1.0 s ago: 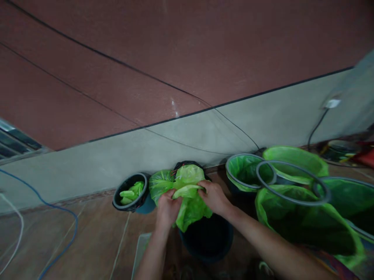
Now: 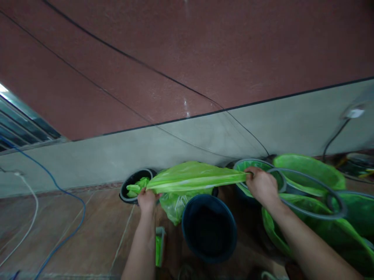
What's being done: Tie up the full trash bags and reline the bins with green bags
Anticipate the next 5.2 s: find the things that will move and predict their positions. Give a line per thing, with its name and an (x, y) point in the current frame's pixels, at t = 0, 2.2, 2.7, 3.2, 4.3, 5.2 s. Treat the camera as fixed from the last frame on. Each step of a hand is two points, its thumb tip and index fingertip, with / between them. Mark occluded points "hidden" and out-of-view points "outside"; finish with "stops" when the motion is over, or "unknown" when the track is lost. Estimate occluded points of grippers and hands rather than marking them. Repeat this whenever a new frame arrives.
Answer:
green plastic trash bag: (193, 179) (205, 174) (208, 208) (204, 195) (202, 185) (206, 192)
left hand: (152, 189)/(154, 185) (161, 194)/(160, 183) (165, 194)/(168, 190) unknown
right hand: (248, 176)/(243, 174) (256, 192)/(246, 177) (246, 190)/(235, 179) (250, 179)/(243, 178) (236, 184)/(230, 173) (227, 191)/(220, 184)

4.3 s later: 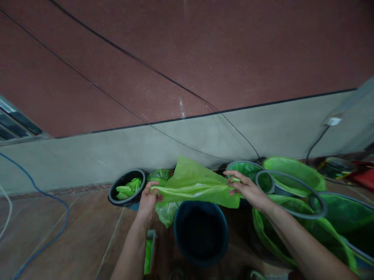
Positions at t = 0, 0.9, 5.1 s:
green plastic trash bag: (196, 187) (200, 194) (202, 224)
left hand: (159, 191)/(158, 185) (179, 197)/(179, 207) (169, 227)/(173, 222)
right hand: (229, 186)/(224, 175) (220, 193)/(213, 186) (224, 221)/(225, 222)

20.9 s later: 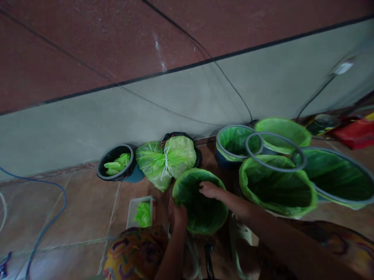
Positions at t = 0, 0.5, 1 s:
gray plastic bin ring: (275, 152) (275, 151) (224, 147)
left hand: (180, 204)/(173, 196) (176, 193)/(177, 191) (167, 173)/(166, 173)

